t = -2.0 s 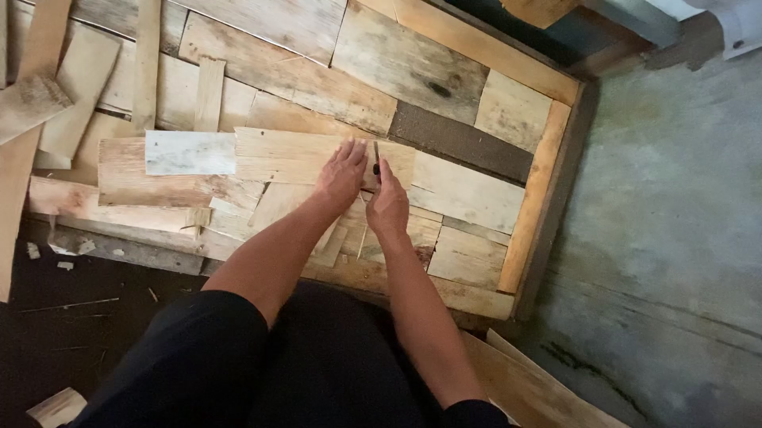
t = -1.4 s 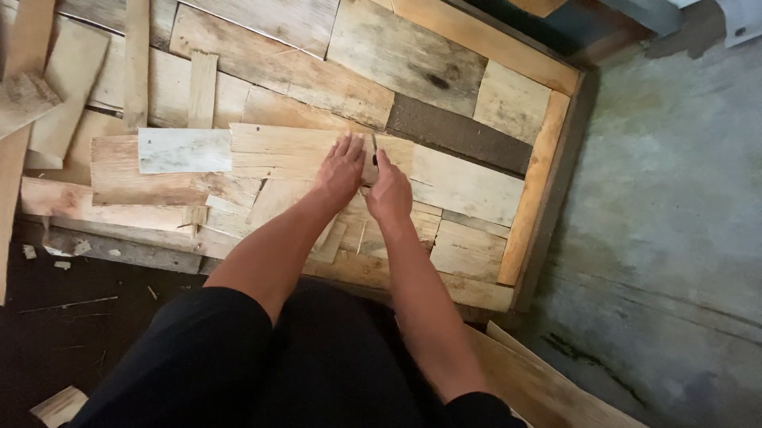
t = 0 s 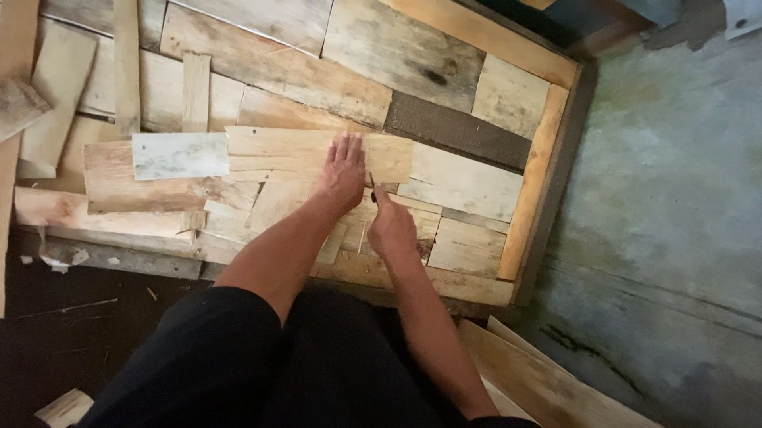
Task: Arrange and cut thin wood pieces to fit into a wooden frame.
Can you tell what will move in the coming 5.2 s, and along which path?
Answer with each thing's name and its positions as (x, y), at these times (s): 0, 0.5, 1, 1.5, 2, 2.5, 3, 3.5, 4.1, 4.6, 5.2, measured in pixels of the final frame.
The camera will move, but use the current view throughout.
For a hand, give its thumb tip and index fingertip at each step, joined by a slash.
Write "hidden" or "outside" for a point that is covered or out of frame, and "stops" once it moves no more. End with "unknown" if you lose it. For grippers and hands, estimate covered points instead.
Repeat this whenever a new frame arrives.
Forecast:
red utility knife: (375, 196) (373, 210) (376, 169) (371, 163) (371, 155) (371, 185) (370, 203) (380, 198) (371, 162) (371, 161) (372, 178)
right hand: (383, 219)/(378, 189) (376, 236)/(374, 200) (379, 187)/(382, 159) (374, 179)/(377, 151) (374, 179)/(375, 144) (382, 207)/(376, 175) (379, 225)/(372, 197) (383, 215)/(382, 189) (375, 184)/(380, 150) (369, 185)/(379, 150) (379, 205)/(381, 168)

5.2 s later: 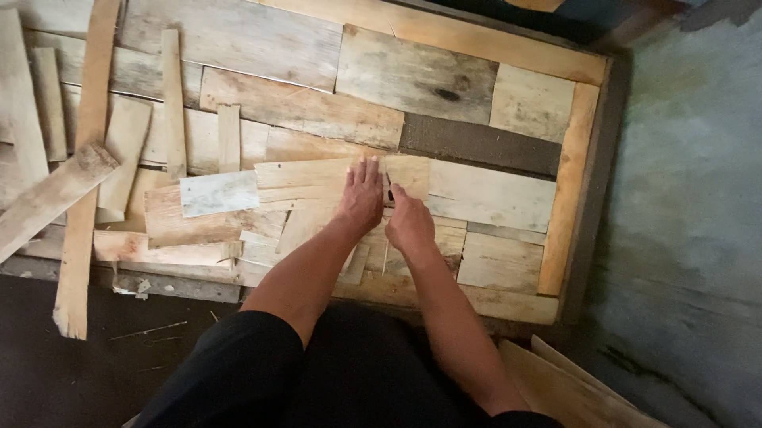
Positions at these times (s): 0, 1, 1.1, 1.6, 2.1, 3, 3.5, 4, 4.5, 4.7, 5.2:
red utility knife: (391, 194) (398, 224) (398, 208) (391, 183) (388, 175) (398, 257) (424, 278) stops
wide tan veneer piece: (326, 183) (327, 181) (327, 180) (327, 183) (325, 183) (323, 183) (329, 186) (321, 189) (334, 174) (372, 187) (450, 191)
small square veneer offcut: hidden hidden hidden hidden hidden (408, 180) (416, 180) (408, 191) (399, 259) stops
left hand: (378, 198)/(377, 170) (376, 197)/(376, 171) (378, 199)/(377, 171) (376, 200)/(377, 171) (375, 202)/(378, 169) (378, 201)/(377, 172) (256, 199)/(235, 187) (262, 186)/(257, 180) (265, 171)/(254, 163) (306, 174)/(300, 166) (389, 182)/(394, 171)
right hand: (399, 219)/(399, 184) (406, 248)/(400, 216) (406, 227)/(410, 198) (396, 206)/(399, 174) (394, 195)/(397, 167) (405, 273)/(413, 264) (423, 185)/(443, 167) (411, 183)/(417, 188) (416, 233)/(421, 228) (445, 201)/(451, 190) (534, 208)/(513, 199)

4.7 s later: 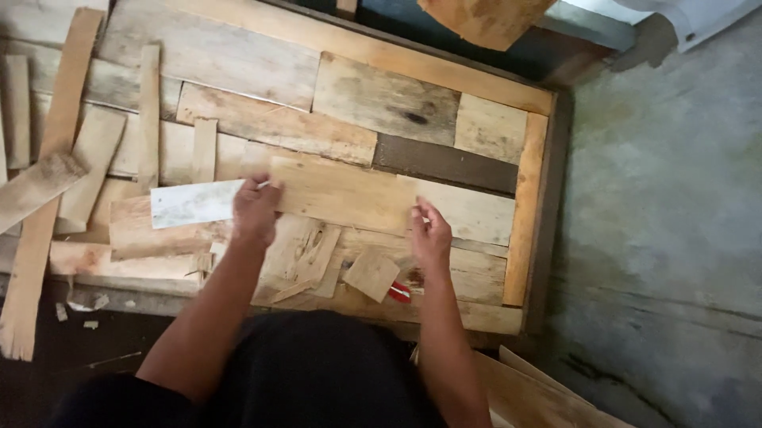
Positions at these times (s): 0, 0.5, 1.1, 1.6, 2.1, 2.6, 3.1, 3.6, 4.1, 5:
red utility knife: (398, 291) (398, 291) (398, 291) (398, 291) (398, 291) (398, 291) (398, 291) hidden hidden (423, 177)
wide tan veneer piece: (343, 195) (415, 197) (436, 159) (435, 156) stops
small square veneer offcut: (371, 275) (371, 275) (371, 275) (371, 275) (371, 275) (371, 275) (371, 275) (371, 275) (364, 277) (398, 246)
left hand: (279, 183)/(272, 176) (358, 188)/(363, 177) (377, 169)/(384, 152) (383, 189)/(385, 168) (385, 197)/(384, 163) (386, 198)/(384, 163) (385, 199)/(384, 163) (377, 202)/(388, 174) (382, 205)/(388, 177) (379, 210)/(386, 177)
right hand: (412, 206)/(418, 196) (494, 211)/(475, 205) (486, 181)/(486, 177) (485, 175)/(485, 171) (484, 173)/(488, 168) (480, 174)/(487, 167) (485, 176)/(497, 167) (397, 287)/(407, 262) (393, 285)/(395, 270) (440, 175)/(431, 167)

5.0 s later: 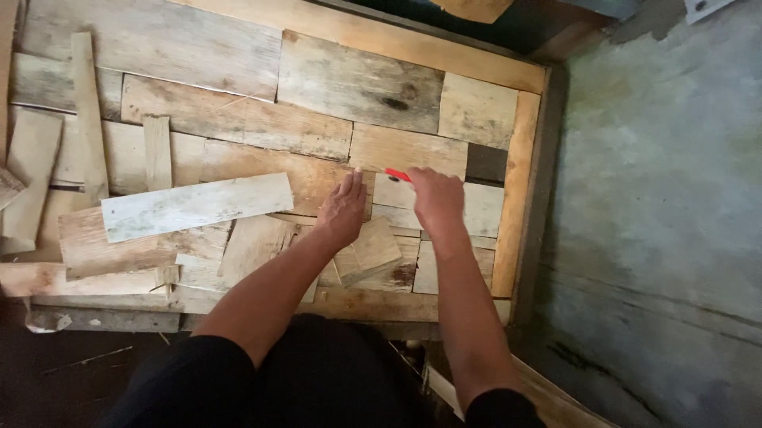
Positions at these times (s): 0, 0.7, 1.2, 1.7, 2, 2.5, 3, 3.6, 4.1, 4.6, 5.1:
red utility knife: (401, 176) (382, 170) (377, 170) (388, 182) (388, 205) (334, 228) (338, 220) (343, 222) (359, 197) (330, 118) (331, 114)
wide tan veneer piece: (408, 151) (408, 151) (408, 151) (416, 159) (409, 171) (316, 160) (316, 162) (320, 153) (319, 152) (316, 147) (316, 145)
left hand: (353, 215)/(360, 179) (358, 217)/(362, 180) (357, 217)/(363, 180) (344, 171)/(342, 163) (366, 174)/(366, 170) (299, 223)/(293, 210) (304, 235)/(297, 232) (318, 241)/(330, 219) (317, 242)/(328, 218) (315, 235)/(328, 211) (316, 235)/(326, 211)
right hand: (416, 181)/(406, 171) (402, 174)/(396, 171) (394, 174)/(394, 177) (407, 182)/(407, 187) (411, 207)/(406, 206) (349, 218)/(350, 216) (346, 204)/(351, 205) (358, 217)/(359, 218) (380, 211)/(382, 203) (333, 137)/(341, 103) (336, 135)/(340, 103)

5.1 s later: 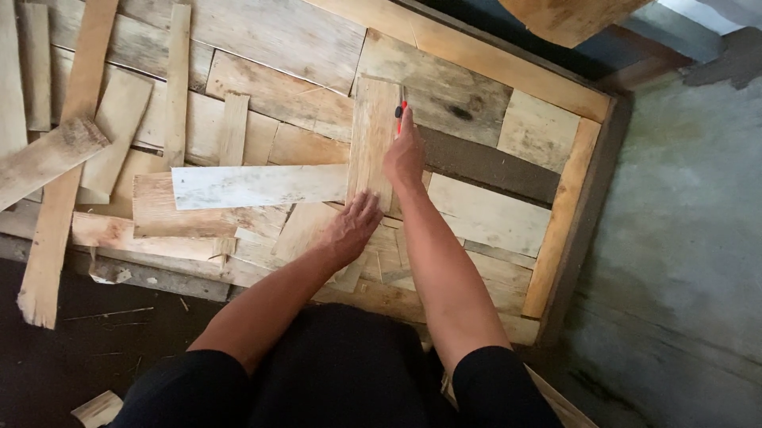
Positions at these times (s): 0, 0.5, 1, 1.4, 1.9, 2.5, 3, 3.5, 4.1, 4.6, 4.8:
red utility knife: (401, 117) (402, 112) (401, 118) (401, 131) (398, 160) (397, 189) (393, 203) (393, 222) (388, 246) (408, 161) (405, 124)
right hand: (401, 137)/(411, 107) (406, 134)/(414, 99) (407, 142)/(412, 111) (404, 162)/(410, 126) (386, 194)/(408, 151) (391, 224)/(408, 183) (396, 233)/(404, 198) (388, 262)/(404, 217) (392, 276)/(400, 240) (405, 182)/(418, 149) (406, 153)/(417, 115)

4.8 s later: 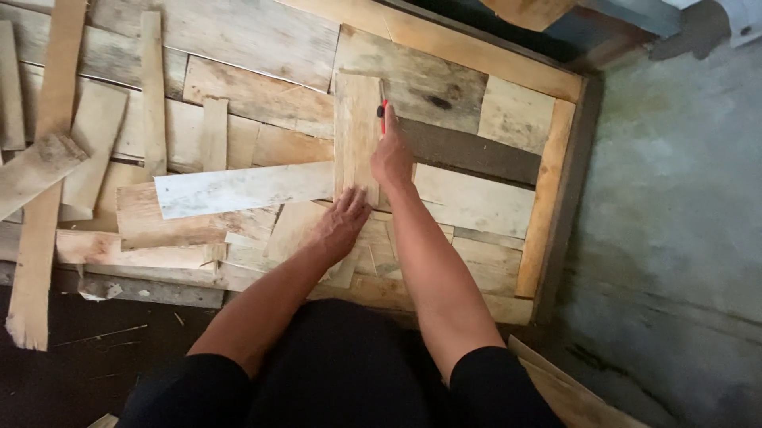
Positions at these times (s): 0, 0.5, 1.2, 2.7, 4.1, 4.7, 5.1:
red utility knife: (382, 114) (381, 110) (378, 117) (393, 275) stops
wide tan veneer piece: (357, 138) (356, 138) (355, 140) (360, 141) (298, 117) (232, 123) (379, 146)
thin veneer sliver: hidden hidden hidden (384, 146) (401, 136) hidden hidden
left hand: (354, 225)/(367, 205) (352, 225)/(366, 203) (351, 227)/(365, 204) (356, 210)/(367, 193) (298, 177)/(297, 172) (282, 172)/(282, 164) (403, 190)/(404, 188)
right hand: (385, 142)/(393, 104) (384, 132)/(391, 99) (384, 142)/(388, 106) (406, 281)/(402, 272) (382, 185)/(391, 190) (384, 248)/(385, 243) (444, 193)/(450, 182)

